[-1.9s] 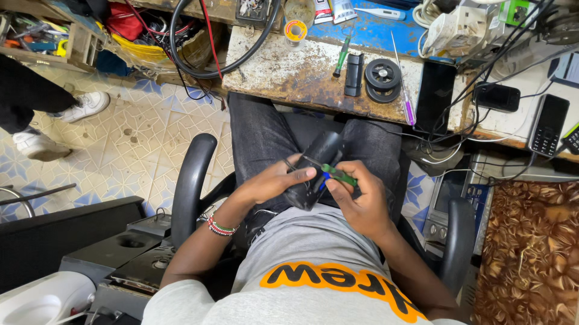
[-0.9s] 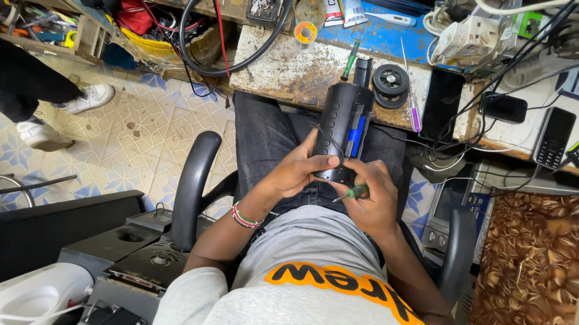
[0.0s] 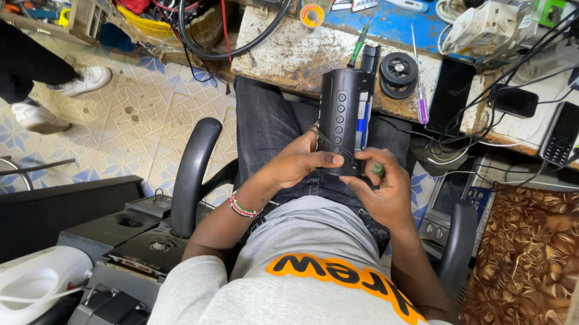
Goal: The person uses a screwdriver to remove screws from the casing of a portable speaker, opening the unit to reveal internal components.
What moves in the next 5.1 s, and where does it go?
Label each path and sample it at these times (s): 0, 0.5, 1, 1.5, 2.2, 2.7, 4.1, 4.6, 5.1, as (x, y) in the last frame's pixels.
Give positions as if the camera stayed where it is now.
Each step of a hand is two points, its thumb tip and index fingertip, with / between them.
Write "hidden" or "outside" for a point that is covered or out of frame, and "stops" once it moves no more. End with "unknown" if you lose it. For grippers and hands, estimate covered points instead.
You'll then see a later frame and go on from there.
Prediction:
black cylindrical portable speaker: (345, 122) (345, 125) (339, 148) (321, 172) (326, 176) (329, 179) (314, 168) stops
green-handled screwdriver: (377, 169) (370, 141) (363, 143) (358, 170) (370, 167) (362, 158) (354, 168) (357, 168) (359, 167)
left hand: (344, 159)/(347, 130) (345, 155)/(342, 118) (339, 143)/(335, 122) (337, 172)/(340, 132) (332, 189)/(330, 143) (332, 204)/(340, 149) (329, 168)/(320, 127) (332, 170)/(322, 128) (322, 152)/(322, 129)
right hand: (344, 178)/(358, 156) (342, 173)/(361, 129) (330, 184)/(345, 147) (336, 179)/(344, 147) (340, 192)/(348, 152) (333, 200)/(341, 156) (371, 175)/(370, 170) (370, 169)/(369, 164) (362, 162)/(369, 175)

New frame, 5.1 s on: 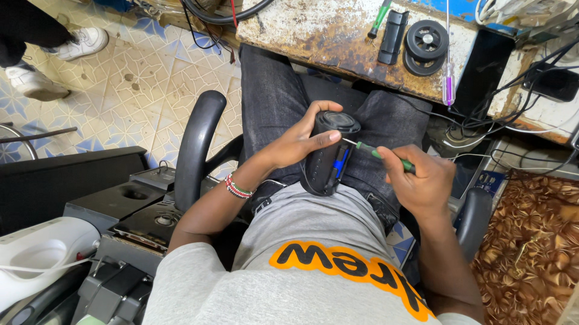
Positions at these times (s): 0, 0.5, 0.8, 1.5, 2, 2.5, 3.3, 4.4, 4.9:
black cylindrical portable speaker: (329, 153) (324, 150) (317, 147) (306, 151) (306, 153) (304, 147) (310, 146) stops
green-handled screwdriver: (376, 153) (359, 140) (332, 127) hidden hidden hidden (317, 155) (328, 151) (329, 150)
left hand: (337, 135)/(338, 108) (332, 126)/(338, 105) (319, 104)/(333, 100) (310, 101)/(319, 109) (307, 104)/(314, 116) (305, 105)/(324, 105) (308, 103)/(327, 101) (316, 103)/(323, 102) (318, 102)/(323, 105)
right hand: (380, 148)/(387, 162) (361, 146)/(363, 140) (326, 132)/(338, 122) (301, 129)/(301, 119) (302, 121)/(296, 112) (303, 136)/(302, 133) (320, 162)/(326, 157) (318, 154)/(347, 158) (322, 154)/(335, 148)

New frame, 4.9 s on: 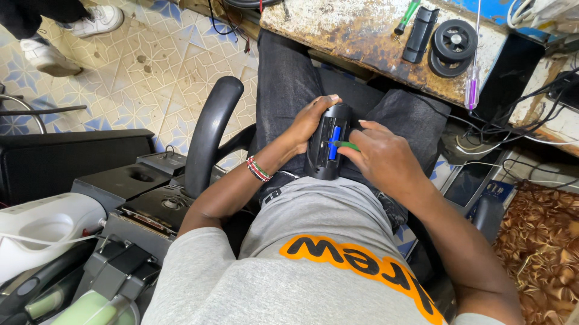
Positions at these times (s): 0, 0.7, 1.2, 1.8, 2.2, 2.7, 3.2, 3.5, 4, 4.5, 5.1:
green-handled screwdriver: (346, 145) (347, 153) (350, 150) (349, 150) (356, 162) (348, 154) (336, 145) (348, 149) (346, 145) (348, 147) (349, 148)
left hand: (337, 97)/(341, 100) (342, 100)/(333, 94) (339, 97)/(330, 95) (336, 95)/(329, 97) (359, 108)/(346, 99) (347, 103)/(337, 99) (343, 99)/(337, 103) (343, 97)/(336, 103) (343, 95)/(335, 103) (340, 95)/(332, 102) (335, 95)/(329, 101)
right hand: (338, 149)/(352, 145) (355, 146)/(361, 173) (346, 151)/(354, 151) (355, 151)/(355, 142) (358, 156)/(342, 167) (345, 156)/(341, 152) (342, 151)/(338, 142) (361, 146)/(346, 144) (350, 143)/(350, 161) (342, 147)/(347, 146) (338, 146)/(358, 151)

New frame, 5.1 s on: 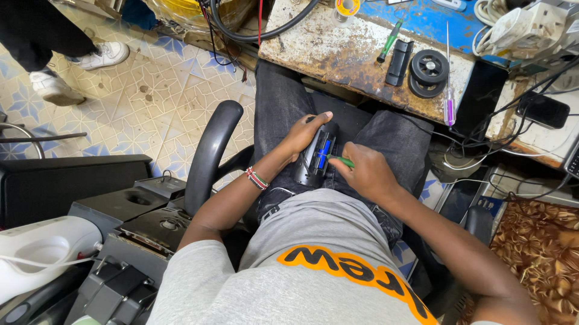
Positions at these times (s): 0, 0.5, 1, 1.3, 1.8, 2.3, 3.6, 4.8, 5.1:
black cylindrical portable speaker: (317, 153) (316, 153) (316, 152) (316, 152) (315, 153) (316, 150) (340, 174) (344, 179) (345, 179)
green-handled screwdriver: (341, 161) (339, 160) (329, 154) (342, 157) (337, 157) (359, 160) (388, 171) (393, 173) (393, 173)
left hand: (326, 114)/(321, 121) (328, 112)/(323, 120) (329, 111)/(324, 120) (329, 110)/(325, 120) (328, 110)/(324, 121) (329, 106)/(332, 114) (351, 116)/(378, 125) stops
right hand: (331, 159)/(349, 164) (331, 165)/(346, 163) (334, 159)/(337, 155) (338, 155)/(343, 148) (336, 161)/(339, 154) (357, 168)/(359, 154) (409, 180)/(403, 171) (403, 181)/(396, 163) (404, 183)/(396, 163)

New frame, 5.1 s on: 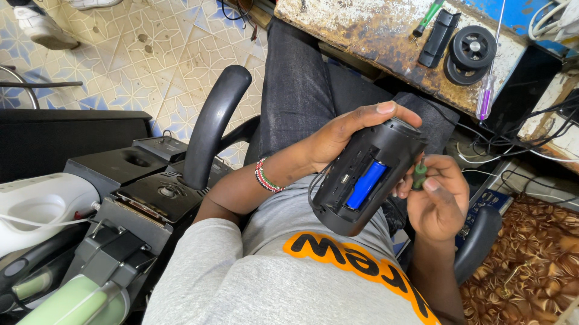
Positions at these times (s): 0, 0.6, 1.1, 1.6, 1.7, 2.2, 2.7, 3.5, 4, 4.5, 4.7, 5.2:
black cylindrical portable speaker: (366, 177) (364, 178) (323, 136) (314, 131) (315, 129) (313, 126) (312, 128) (314, 128) (313, 127) (315, 128) stops
green-handled screwdriver: (420, 173) (420, 178) (429, 130) (420, 24) (418, 11) (406, 25) stops
blue and pink screwdriver: hidden hidden hidden hidden hidden hidden outside hidden hidden outside outside (496, 122)
left hand: (389, 106)/(415, 117) (390, 108)/(420, 120) (332, 86)/(346, 106) (330, 79)/(336, 103) (330, 79)/(337, 101) (324, 75)/(331, 93) (324, 79)/(332, 94) (329, 76)/(335, 96) (330, 75)/(332, 94) (327, 77)/(335, 98) (328, 77)/(337, 101) (332, 81)/(339, 110)
right hand: (428, 182)/(422, 159) (428, 188)/(421, 165) (447, 139)/(448, 132) (403, 43)/(415, 12) (398, 35)/(410, 7) outside outside outside unknown

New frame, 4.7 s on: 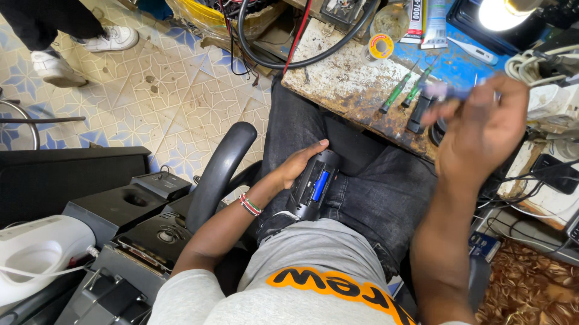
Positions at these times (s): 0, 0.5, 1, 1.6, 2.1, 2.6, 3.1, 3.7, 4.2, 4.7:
black cylindrical portable speaker: (314, 185) (316, 189) (332, 179) (334, 185) stops
blue and pink screwdriver: (450, 93) (474, 212) (375, 209) (359, 208) (357, 207) (361, 205) (360, 206) (359, 203) (360, 207) (355, 201)
left hand: (327, 142)/(334, 160) (330, 145)/(336, 170) (345, 151)/(336, 140) (338, 148)/(345, 145) (343, 152)/(347, 148) (353, 154)/(350, 148) (355, 157)/(349, 150) (352, 156)/(347, 150) (351, 153)/(346, 149) (350, 152)/(344, 149)
right hand: (470, 84)/(478, 86) (519, 237)/(510, 215) (380, 215)/(385, 209) (362, 208)/(365, 206) (358, 206)/(362, 203) (365, 206)/(365, 201) (367, 202)/(368, 215) (356, 202)/(364, 209) (360, 205)/(358, 211) (356, 200)/(368, 217)

